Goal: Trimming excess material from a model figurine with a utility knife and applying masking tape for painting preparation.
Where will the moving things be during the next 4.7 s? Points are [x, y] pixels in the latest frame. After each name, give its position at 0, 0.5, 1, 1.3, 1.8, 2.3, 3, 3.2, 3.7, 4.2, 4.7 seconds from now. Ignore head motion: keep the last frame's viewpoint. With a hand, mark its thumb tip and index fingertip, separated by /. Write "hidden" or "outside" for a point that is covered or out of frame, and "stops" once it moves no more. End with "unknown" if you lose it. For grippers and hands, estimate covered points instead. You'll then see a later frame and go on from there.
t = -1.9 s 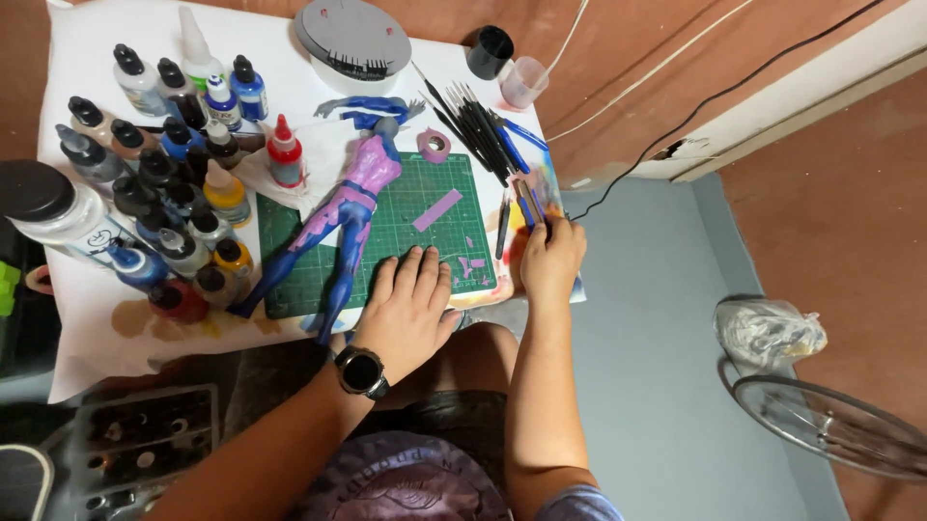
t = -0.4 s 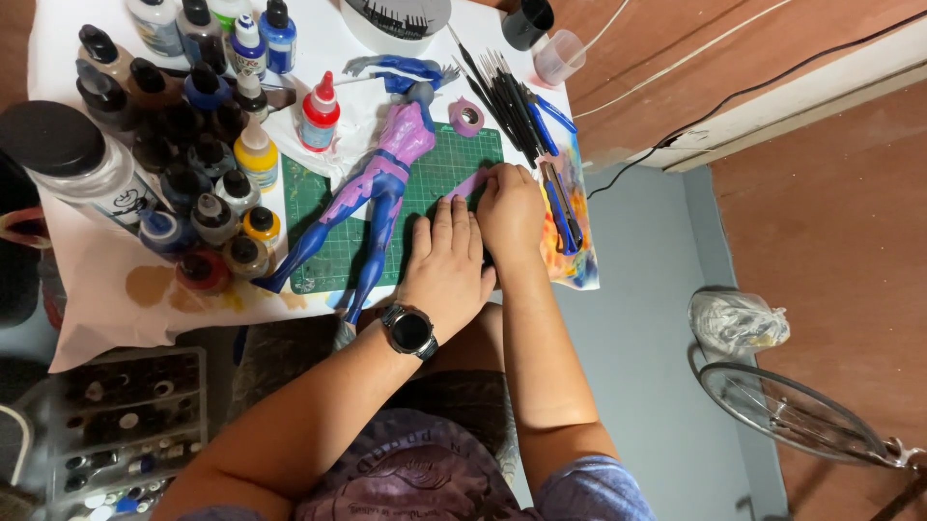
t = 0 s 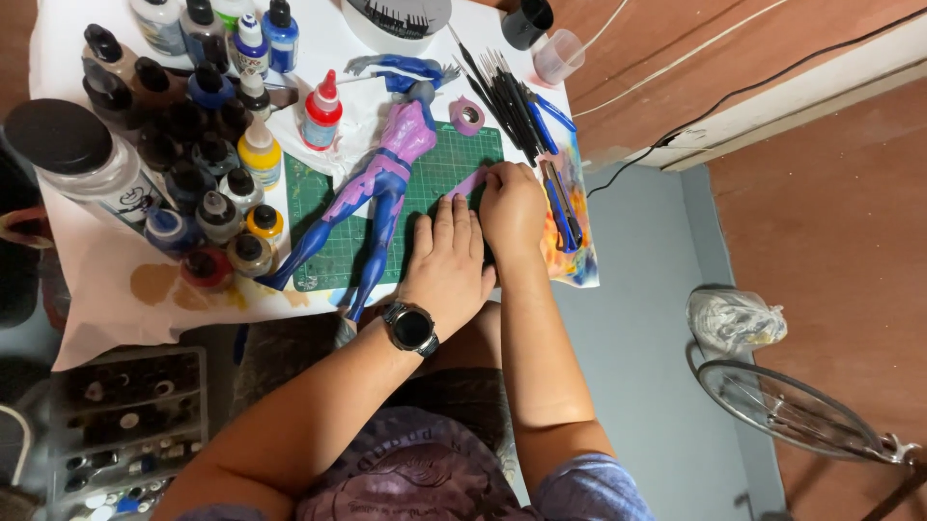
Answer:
blue figurine with purple masking tape: [391, 169] [391, 169] [391, 169] [391, 169] [391, 169] [391, 169] [391, 169] [391, 169] [391, 169] [391, 169] [398, 137]
small piece of purple masking tape: hidden hidden hidden hidden hidden hidden hidden hidden hidden [518, 193] [547, 239]
left hand: [492, 268]/[473, 212] [492, 270]/[473, 213] [494, 268]/[472, 213] [497, 265]/[472, 213] [498, 266]/[473, 214] [499, 265]/[474, 215] [499, 265]/[474, 214] [499, 264]/[474, 213] [499, 264]/[474, 213] [499, 267]/[485, 225] [401, 144]/[391, 100]
right hand: [489, 179]/[492, 176] [496, 179]/[494, 176] [490, 172]/[500, 176] [502, 169]/[501, 171] [498, 172]/[503, 172] [499, 173]/[497, 172] [498, 173]/[499, 172] [495, 174]/[497, 173] [497, 169]/[496, 175] [540, 208]/[527, 202] [570, 269]/[554, 248]

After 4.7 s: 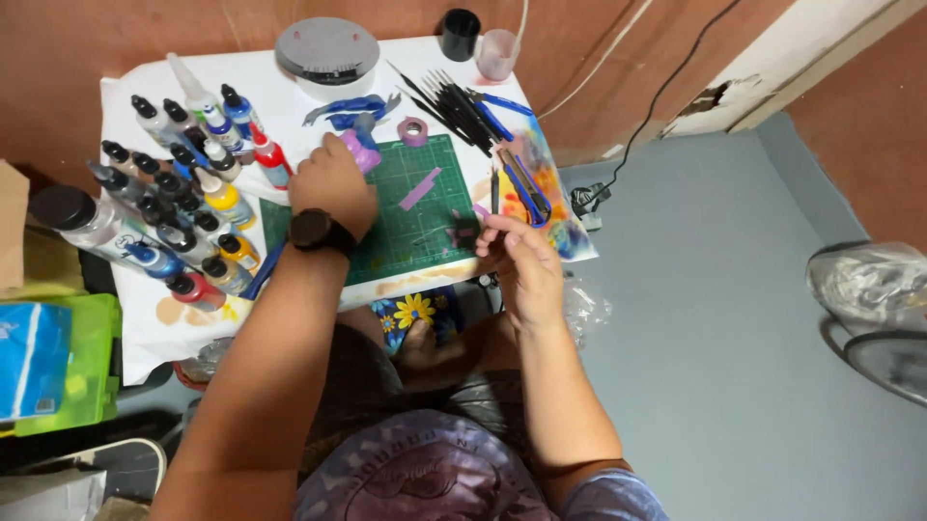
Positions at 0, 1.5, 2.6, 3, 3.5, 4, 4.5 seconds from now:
blue figurine with purple masking tape: [345, 162] [453, 294] [441, 315] [456, 334] [440, 332] [431, 344] [433, 381]
small piece of purple masking tape: [481, 213] [520, 192] [523, 224] [545, 253] [518, 278] [493, 298] [481, 303]
left hand: [355, 169]/[327, 134] [465, 306]/[436, 249] [457, 327]/[428, 267] [456, 351]/[440, 285] [437, 328]/[421, 279] [419, 344]/[414, 289] [419, 399]/[433, 304]
right hand: [511, 236]/[493, 220] [457, 283]/[539, 210] [454, 314]/[531, 232] [458, 336]/[553, 263] [476, 353]/[529, 280] [535, 338]/[502, 311] [547, 340]/[490, 311]

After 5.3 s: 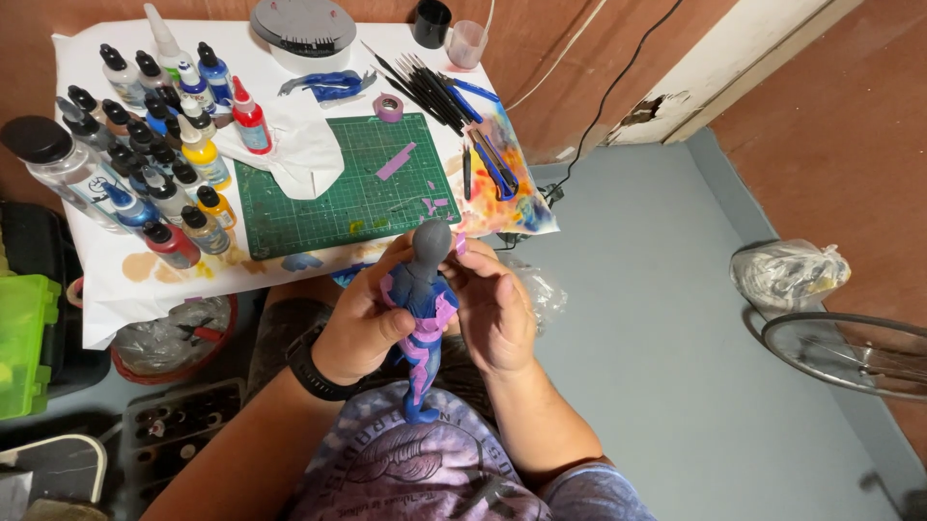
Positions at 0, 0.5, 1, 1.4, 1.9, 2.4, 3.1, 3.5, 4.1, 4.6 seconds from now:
blue figurine with purple masking tape: [426, 307] [424, 307] [425, 306] [424, 304] [432, 305] [422, 277] [419, 267] [419, 270] [420, 269] [414, 307]
small piece of purple masking tape: [461, 243] [461, 248] [457, 248] [461, 253] [465, 260] [469, 267] [458, 258] [455, 257] [455, 256] [461, 245]
left hand: [414, 322]/[429, 245] [415, 324]/[430, 252] [416, 325]/[432, 257] [433, 333]/[444, 258] [446, 324]/[451, 259] [436, 283]/[417, 231] [440, 273]/[411, 231] [441, 279]/[408, 234] [440, 281]/[407, 235] [426, 320]/[428, 252]
right hand: [509, 279]/[463, 256] [511, 282]/[465, 257] [509, 284]/[462, 258] [486, 264]/[483, 247] [464, 253]/[466, 265] [466, 269]/[467, 280] [459, 259]/[460, 270] [458, 260]/[462, 274] [460, 259]/[459, 270] [490, 265]/[456, 250]

